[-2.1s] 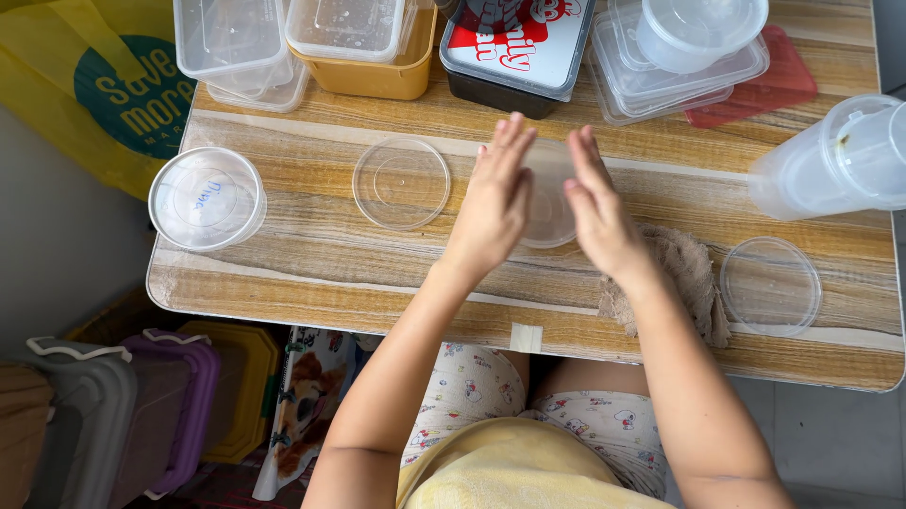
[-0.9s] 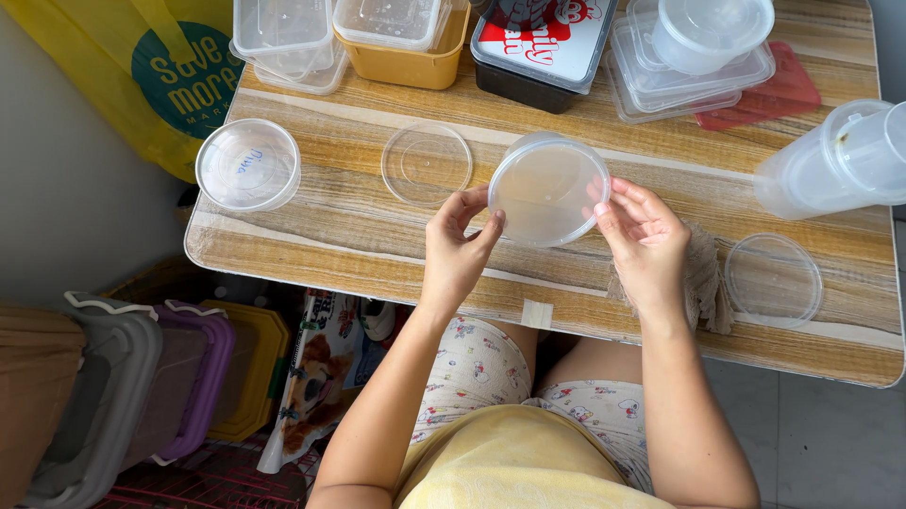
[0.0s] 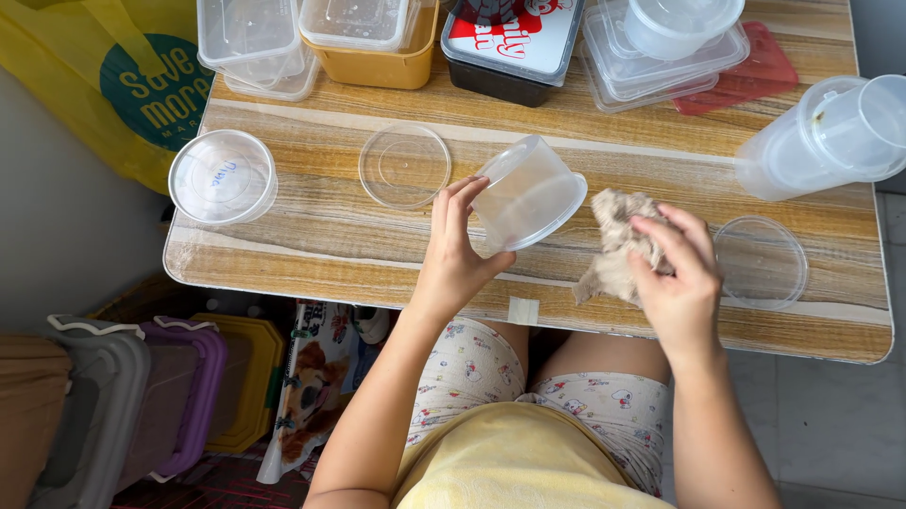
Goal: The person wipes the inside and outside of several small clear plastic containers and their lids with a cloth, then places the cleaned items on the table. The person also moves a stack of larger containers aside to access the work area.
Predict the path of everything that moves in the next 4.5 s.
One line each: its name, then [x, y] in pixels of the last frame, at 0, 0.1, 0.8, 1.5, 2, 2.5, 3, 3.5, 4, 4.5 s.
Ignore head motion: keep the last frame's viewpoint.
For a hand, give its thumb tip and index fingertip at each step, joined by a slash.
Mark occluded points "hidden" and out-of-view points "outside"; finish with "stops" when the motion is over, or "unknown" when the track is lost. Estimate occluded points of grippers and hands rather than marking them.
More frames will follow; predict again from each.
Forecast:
clear round plastic tub: [528, 194] [540, 197] [553, 213] [538, 200] [525, 190] [528, 193] [514, 165] [453, 166] [361, 158] [188, 154]
beige cloth: [623, 246] [570, 260] [656, 229] [564, 220] [586, 236] [586, 217] [546, 280] [542, 237] stops
left hand: [510, 254]/[487, 179] [522, 255]/[499, 182] [527, 270]/[509, 196] [535, 243]/[493, 193] [511, 220]/[477, 183] [524, 233]/[483, 190] [509, 211]/[464, 174] [397, 194]/[414, 182] [271, 213]/[261, 199] [187, 223]/[176, 218]
right hand: [629, 252]/[637, 222] [573, 277]/[571, 251] [679, 216]/[687, 187] [558, 232]/[544, 198] [586, 242]/[564, 224] [585, 220]/[580, 191] [551, 262]/[527, 244] [526, 187]/[517, 163] [406, 160]/[396, 156] [213, 137]/[218, 142]

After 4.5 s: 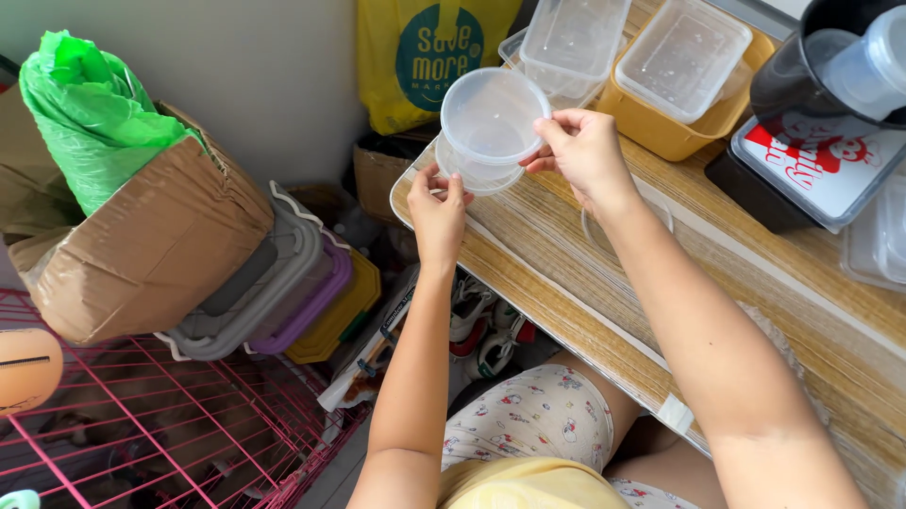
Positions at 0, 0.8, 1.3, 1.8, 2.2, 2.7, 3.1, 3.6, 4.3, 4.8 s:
clear round plastic tub: [494, 120] [486, 121] [573, 121] stops
left hand: [457, 171]/[443, 161] [454, 169]/[445, 161] [473, 180]/[466, 188] [737, 292]/[743, 250] outside [905, 449]/outside [904, 448]/outside outside outside outside
right hand: [538, 120]/[530, 124] [529, 118]/[525, 128] [576, 138]/[564, 154] [742, 231]/[711, 217] outside outside outside outside outside outside

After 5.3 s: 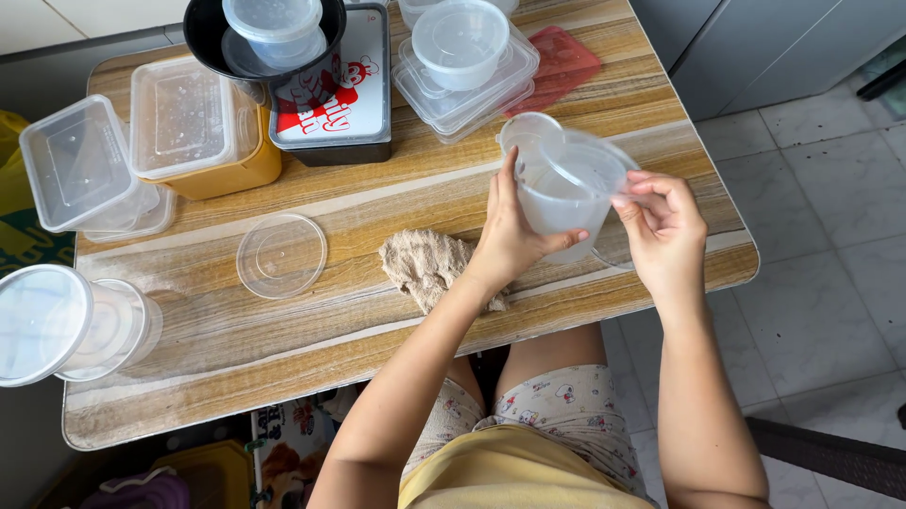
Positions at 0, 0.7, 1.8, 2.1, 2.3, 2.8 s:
tall clear plastic container: [563, 202] [474, 180] [492, 203] [482, 184] [482, 188] [454, 183]
clear round lid: [590, 165] [654, 186] [609, 154] stops
stack of small clear cups: [562, 212] [481, 188] [535, 209] [635, 102] [621, 87] [596, 89]
left hand: [585, 241]/[508, 146] [504, 232]/[412, 164] [507, 257]/[502, 176] [483, 230]/[438, 164] [488, 234]/[432, 170] [474, 235]/[406, 172]
right hand: [619, 198]/[634, 187] [693, 194]/[699, 202] [548, 220]/[565, 203] [668, 120]/[668, 124] [645, 89]/[647, 98] [616, 83]/[633, 77]

